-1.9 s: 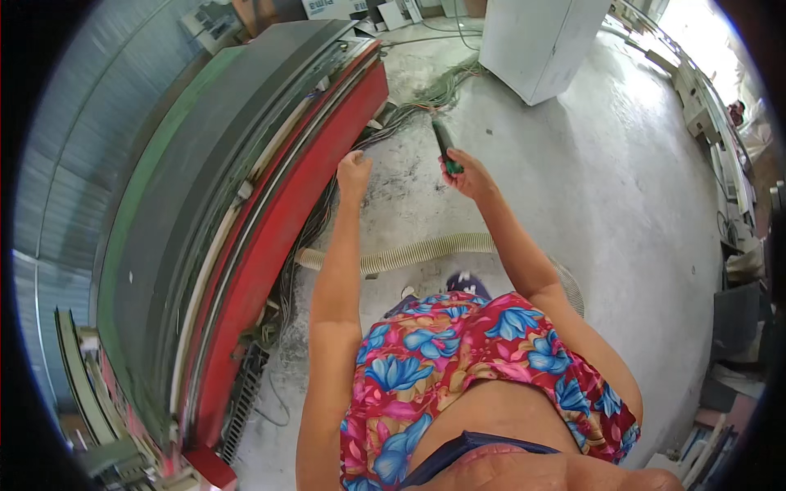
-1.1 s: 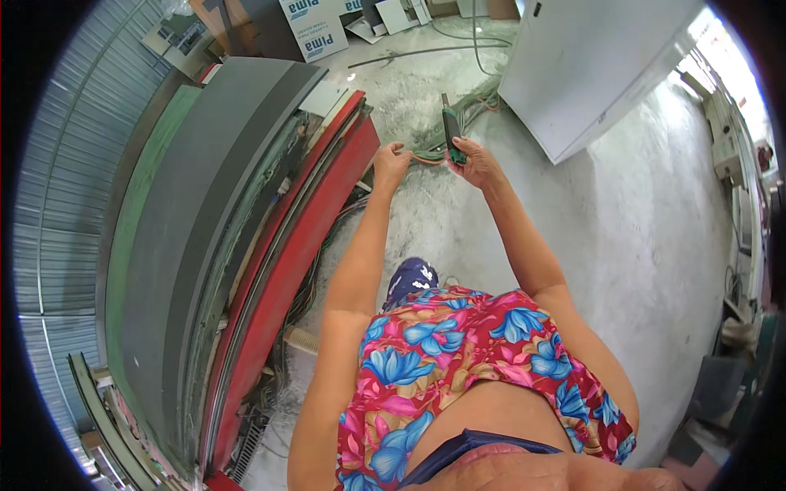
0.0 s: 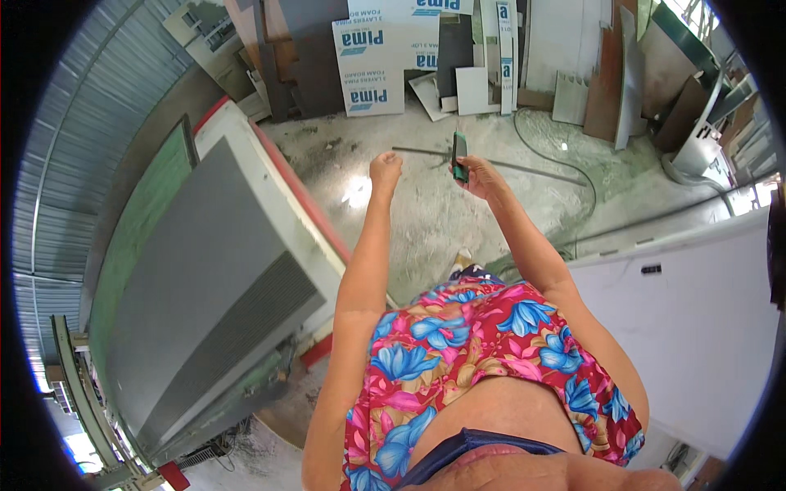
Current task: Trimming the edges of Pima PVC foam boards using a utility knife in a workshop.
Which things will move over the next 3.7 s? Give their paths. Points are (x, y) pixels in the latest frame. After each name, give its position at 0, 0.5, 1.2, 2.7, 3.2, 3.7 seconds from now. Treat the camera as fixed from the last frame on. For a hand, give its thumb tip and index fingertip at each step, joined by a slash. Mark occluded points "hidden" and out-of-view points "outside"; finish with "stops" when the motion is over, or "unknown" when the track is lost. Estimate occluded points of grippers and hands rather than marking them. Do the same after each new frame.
green and black utility knife: (459, 155) outside outside outside outside outside
large white Pima foam board with cut-outs: (381, 47) (381, 47) (381, 47) outside outside outside
left hand: (400, 158)/(393, 153) (429, 2)/(424, 6) outside outside stops
right hand: (457, 157)/(454, 157) outside/(463, 2) outside outside outside outside

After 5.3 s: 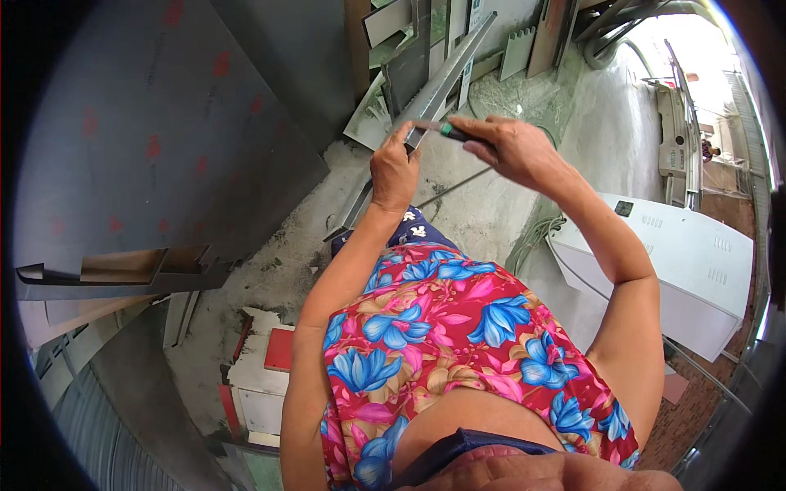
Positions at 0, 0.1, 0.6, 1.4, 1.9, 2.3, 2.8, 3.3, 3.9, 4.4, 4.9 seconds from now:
green and black utility knife: (457, 133) (470, 115) (483, 84) (492, 88) (515, 70) (553, 38) (544, 43) (548, 41) (534, 42) (521, 86) (517, 106)
large white Pima foam board with cut-outs: (415, 117) (418, 113) (431, 98) (439, 109) (478, 85) (496, 71) (497, 75) (492, 96) (459, 99) (419, 169) (419, 167)
left hand: (421, 141)/(407, 123) (420, 144)/(409, 122) (429, 129)/(416, 114) (433, 147)/(422, 127) (471, 124)/(460, 105) (482, 126)/(475, 102) (486, 135)/(479, 114) (477, 168)/(473, 140) (442, 173)/(437, 147) (405, 249)/(397, 225) (401, 246)/(392, 220)
right hand: (470, 141)/(458, 115) (475, 131)/(464, 108) (487, 97)/(477, 81) (497, 96)/(487, 76) (527, 72)/(516, 58) (549, 24)/(541, 24) (532, 31)/(523, 31) (540, 39)/(549, 46) (522, 43)/(535, 48) (510, 82)/(514, 89) (508, 89)/(497, 89)

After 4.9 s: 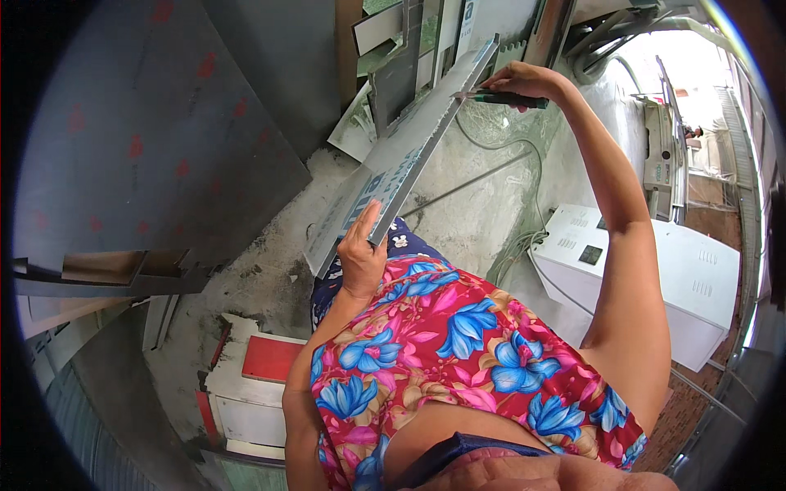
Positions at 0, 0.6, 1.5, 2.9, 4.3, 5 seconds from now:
green and black utility knife: (501, 98) (501, 108) (499, 115) (471, 153) (407, 219) (436, 180)
large white Pima foam board with cut-outs: (403, 150) (415, 142) (426, 141) (433, 145) (390, 158) (417, 139)
left hand: (382, 230)/(374, 202) (393, 216)/(385, 194) (395, 214)/(387, 194) (397, 206)/(386, 187) (374, 201)/(364, 185) (384, 194)/(374, 178)
right hand: (493, 81)/(482, 82) (500, 88)/(488, 83) (502, 91)/(490, 87) (475, 138)/(463, 129) (411, 204)/(397, 191) (432, 180)/(418, 172)

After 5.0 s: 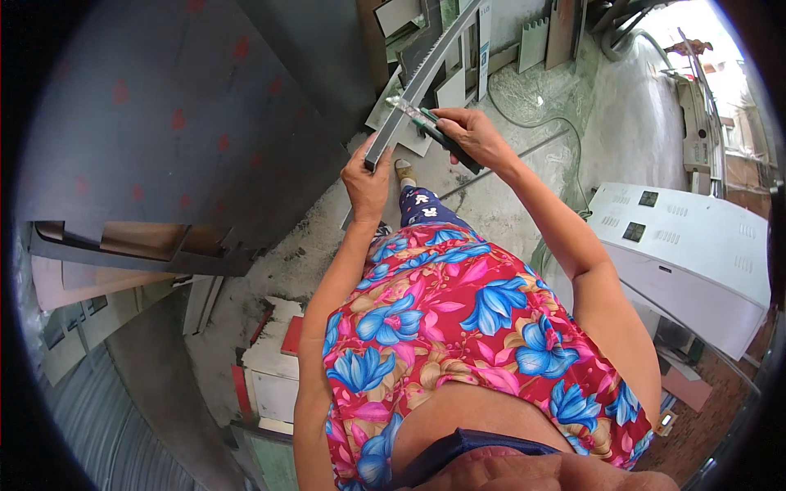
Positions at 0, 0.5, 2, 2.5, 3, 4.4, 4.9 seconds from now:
green and black utility knife: (436, 133) (478, 97) outside (480, 2) (441, 45) (463, 68) (475, 62)
large white Pima foam board with cut-outs: (415, 96) (473, 74) (451, 14) (434, 31) (408, 61) (405, 79) (412, 74)
left hand: (387, 151)/(377, 137) (420, 133)/(412, 107) (399, 85)/(389, 63) (404, 99)/(395, 74) (396, 117)/(393, 95) (398, 128)/(397, 108) (400, 124)/(398, 104)
right hand: (431, 132)/(418, 127) (491, 111)/(475, 85) outside (493, 4)/outside (464, 39)/(438, 38) (483, 63)/(462, 60) (495, 60)/(474, 53)

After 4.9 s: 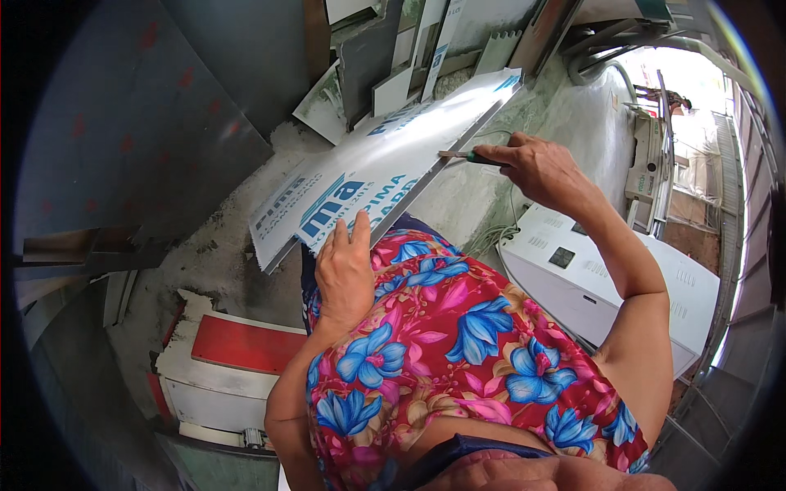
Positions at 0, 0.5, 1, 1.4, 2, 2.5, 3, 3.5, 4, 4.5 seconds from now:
green and black utility knife: (480, 157) (493, 140) (510, 121) (506, 131) (525, 119) (543, 108) (553, 89) (561, 81) (568, 73) (567, 73)
large white Pima foam board with cut-outs: (384, 162) (400, 153) (399, 155) (394, 159) (398, 163) (431, 140) (450, 116) (454, 111) (474, 97) (473, 101)
left hand: (358, 246)/(358, 212) (363, 241)/(365, 206) (361, 243)/(363, 209) (359, 248)/(361, 214) (352, 261)/(356, 222) (361, 250)/(372, 207) (384, 224)/(396, 175) (393, 214)/(405, 166) (424, 180)/(434, 141) (418, 187)/(429, 144)
right hand: (509, 164)/(483, 143) (516, 151)/(491, 130) (527, 131)/(503, 116) (533, 135)/(509, 120) (541, 131)/(522, 114) (561, 117)/(545, 102) (571, 97)/(554, 85) (578, 85)/(561, 73) (580, 78)/(564, 67) (580, 79)/(564, 67)

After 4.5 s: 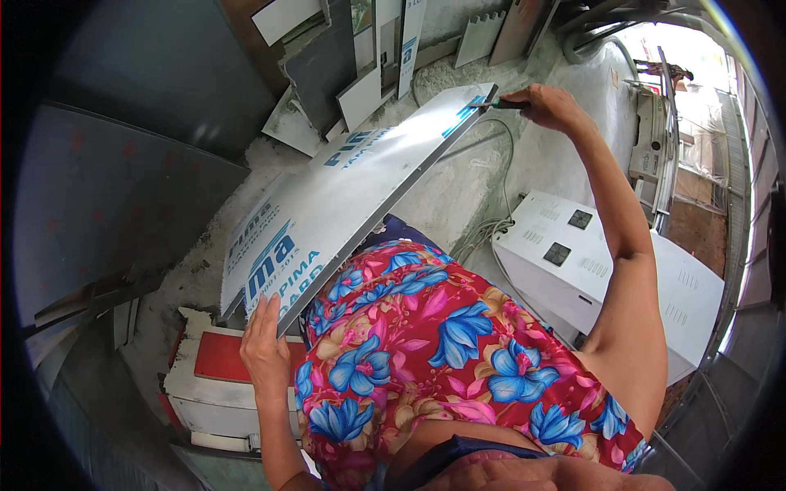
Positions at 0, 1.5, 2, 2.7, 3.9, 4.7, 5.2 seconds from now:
green and black utility knife: (506, 106) (495, 107) (459, 97) (328, 188) (487, 214) (504, 174) (504, 189)
large white Pima foam board with cut-outs: (343, 199) (310, 230) (248, 275) (222, 237) (386, 278) (365, 290) hidden
left hand: (274, 333)/(272, 296) (259, 361)/(250, 329) (209, 361)/(198, 336) (143, 277)/(130, 263) (381, 308)/(365, 297) (402, 306)/(398, 296) unknown
right hand: (526, 114)/(501, 97) (512, 107)/(486, 100) (470, 123)/(460, 93) (348, 199)/(331, 159) (499, 205)/(460, 181) (505, 165)/(473, 151) (511, 184)/(479, 170)

